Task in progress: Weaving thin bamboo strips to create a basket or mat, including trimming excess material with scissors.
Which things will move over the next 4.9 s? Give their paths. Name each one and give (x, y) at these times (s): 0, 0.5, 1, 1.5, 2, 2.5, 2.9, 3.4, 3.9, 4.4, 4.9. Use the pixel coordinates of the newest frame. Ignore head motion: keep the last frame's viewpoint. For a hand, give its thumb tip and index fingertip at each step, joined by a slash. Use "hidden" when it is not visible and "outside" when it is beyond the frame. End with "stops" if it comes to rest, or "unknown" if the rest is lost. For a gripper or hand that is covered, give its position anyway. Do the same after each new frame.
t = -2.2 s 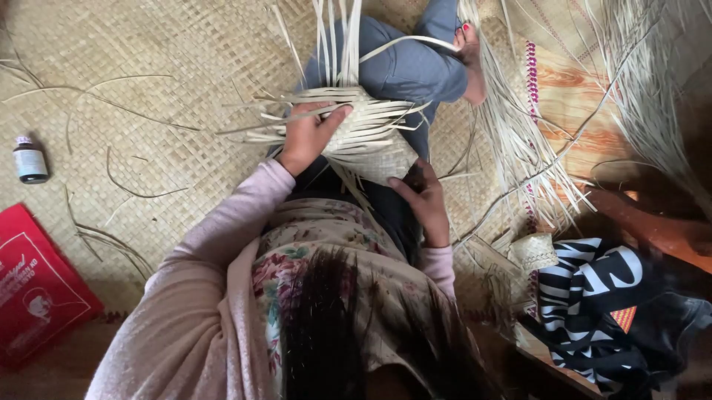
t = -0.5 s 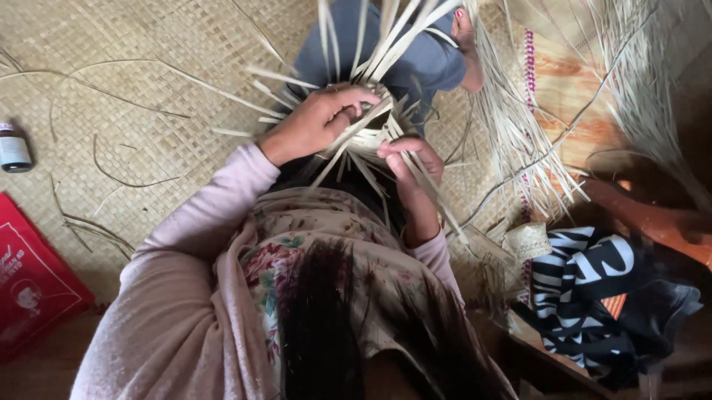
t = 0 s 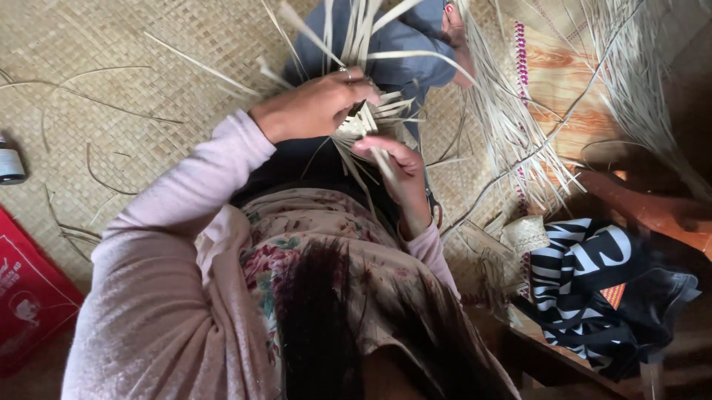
partly woven bamboo strip basket: (360, 120) (352, 115) (354, 109) (360, 104) (361, 102) (368, 108) (364, 106) (367, 114) (381, 104) (380, 100) (375, 103)
black-handled scissors: (429, 186) (429, 186) (429, 186) (429, 186) (429, 186) (429, 186) (429, 186) (429, 186) (429, 186) (432, 194) (436, 205)
left hand: (347, 106)/(369, 105) (342, 112)/(345, 87) (351, 102)/(353, 102) (339, 108)/(343, 94) (342, 104)/(347, 86) (352, 102)/(351, 91) (348, 107)/(347, 82) (333, 130)/(335, 97) (423, 160)/(412, 169) (435, 142)/(437, 142) (432, 143)/(431, 140)
right hand: (376, 150)/(365, 137) (363, 134)/(365, 111) (358, 135)/(357, 110) (354, 127)/(346, 134) (372, 115)/(351, 134) (362, 157)/(353, 169) (394, 187)/(384, 202) (404, 191)/(390, 205) (410, 189)/(399, 189) (432, 213)/(444, 210) (434, 218)/(443, 205)

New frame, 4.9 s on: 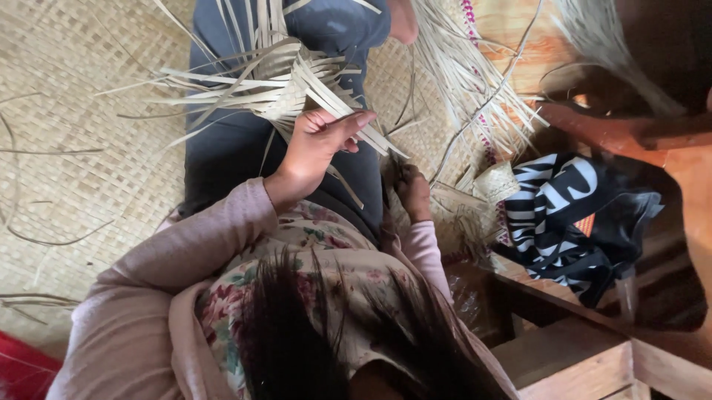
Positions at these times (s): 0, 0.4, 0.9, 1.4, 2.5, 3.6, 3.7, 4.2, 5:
black-handled scissors: (397, 167) (416, 166) (412, 173) (404, 168) (401, 166) (402, 168) (403, 168) (418, 184) (399, 175)
right hand: (397, 180)/(403, 165) (408, 198)/(416, 155) (409, 213)/(410, 164) (402, 208)/(403, 162) (397, 198)/(401, 160) (402, 199)/(403, 170) (403, 199)/(406, 169) (423, 221)/(415, 177) (399, 206)/(399, 173)

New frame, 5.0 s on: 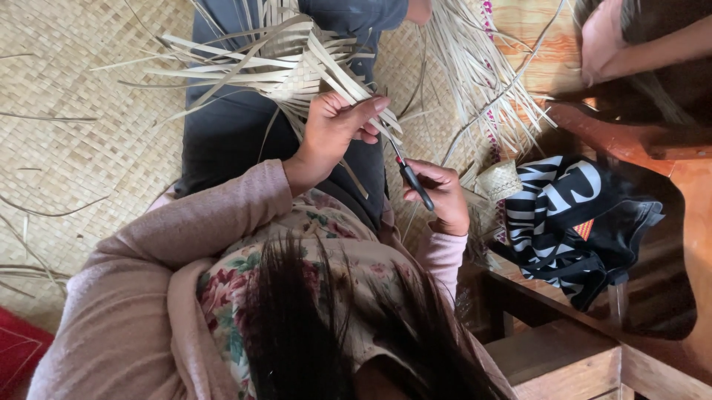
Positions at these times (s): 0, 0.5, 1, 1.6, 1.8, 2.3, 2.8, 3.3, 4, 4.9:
partly woven bamboo strip basket: (303, 67) (288, 59) (302, 73) (287, 68) (286, 46) (272, 53) (290, 40) (289, 28) (299, 25) (310, 35)
black-handled scissors: (404, 167) (410, 157) (390, 168) (344, 82) (336, 50) (310, 54) (345, 71) (371, 120) (356, 128) (376, 94)
left hand: (385, 103)/(383, 103) (375, 109)/(375, 114) (272, 64)/(274, 37) (262, 80)/(251, 86) (251, 78)/(251, 72) (301, 136)/(304, 157) (290, 60)/(304, 79) (304, 47)/(326, 39) (326, 56)/(340, 42) (347, 63)/(352, 54)
right hand: (403, 199)/(405, 165) (408, 188)/(411, 157) (394, 205)/(386, 160) (323, 129)/(322, 78) (314, 86)/(311, 54) (280, 96)/(298, 69) (319, 111)/(335, 85) (348, 153)/(359, 123) (325, 137)/(336, 102) (348, 115)/(365, 85)

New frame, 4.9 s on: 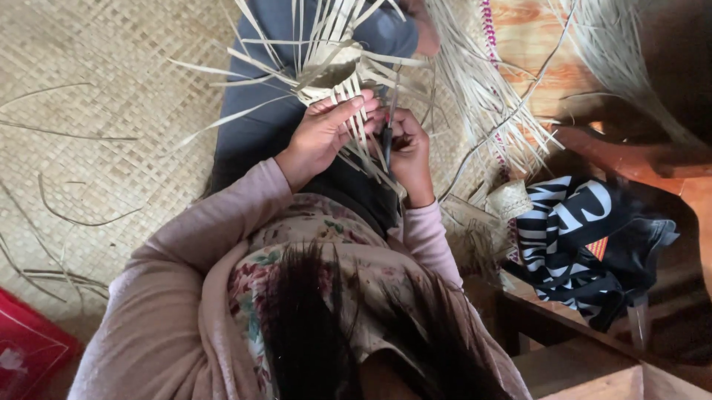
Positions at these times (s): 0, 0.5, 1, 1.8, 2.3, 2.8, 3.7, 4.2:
black-handled scissors: (389, 124) (412, 178) (396, 180) (400, 169) (402, 170) (408, 183) (400, 175) (404, 180)
left hand: (365, 98)/(368, 91) (352, 99)/(360, 86) (355, 84)/(360, 72) (366, 96)/(369, 81) (367, 98)/(371, 83) (363, 88)/(365, 73) (369, 93)/(372, 78) (363, 84)/(365, 70)
right hand: (364, 142)/(380, 116) (400, 213)/(401, 176) (381, 214)/(382, 175) (383, 196)/(390, 173) (389, 196)/(392, 176) (402, 223)/(401, 187) (386, 206)/(388, 181) (387, 207)/(393, 180)

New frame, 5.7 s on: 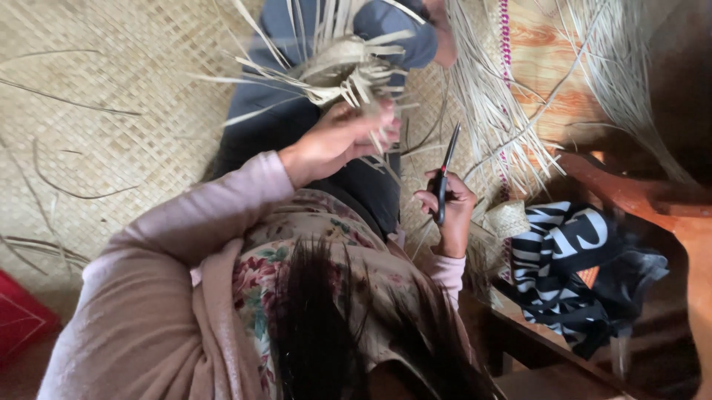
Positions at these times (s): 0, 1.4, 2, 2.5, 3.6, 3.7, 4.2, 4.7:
partly woven bamboo strip basket: (347, 71) (343, 98) (351, 91) (337, 91) (334, 85) (344, 81) (340, 66) (351, 84)
black-handled scissors: (443, 174) (417, 183) (398, 173) (373, 71) (337, 93) (347, 86) (347, 73) (358, 88)
left hand: (387, 112)/(394, 111) (279, 106)/(283, 118) (326, 102)/(321, 89) (322, 100)/(313, 104) (285, 115)/(282, 106) (291, 117)/(291, 111) (328, 146)/(327, 134) (333, 102)/(346, 121)
right hand: (414, 194)/(429, 176) (393, 210)/(402, 184) (373, 201)/(384, 170) (350, 116)/(349, 86) (307, 128)/(322, 99) (312, 116)/(331, 94) (321, 101)/(332, 87) (336, 125)/(345, 101)

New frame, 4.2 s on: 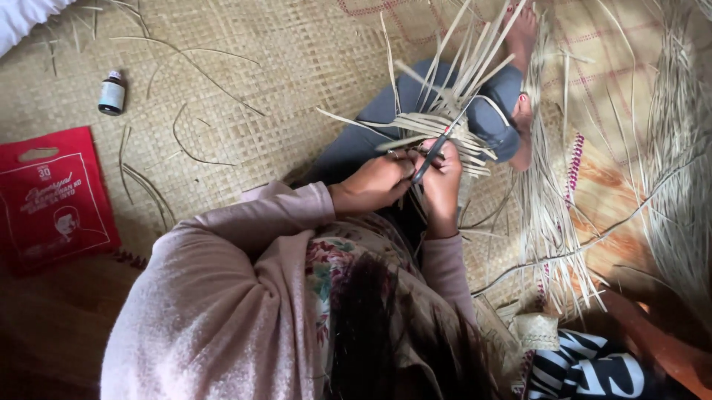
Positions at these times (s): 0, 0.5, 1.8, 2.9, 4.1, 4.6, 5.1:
partly woven bamboo strip basket: (445, 128) (450, 143) (468, 122) (472, 120) (468, 120) stops
black-handled scissors: (445, 136) (456, 147) (450, 209) (483, 154) (483, 187) (498, 200) (522, 193)
left hand: (414, 183)/(415, 174) (431, 152)/(431, 171) (464, 149)/(473, 153) (480, 138)/(489, 150) (473, 137)/(483, 134) (469, 152)/(476, 158) (470, 169)/(473, 167)
right hand: (416, 149)/(428, 142) (427, 169)/(441, 154) (428, 224)/(440, 200) (455, 168)/(480, 158) (449, 193)/(473, 187) (465, 207)/(484, 197) (476, 200)/(506, 191)

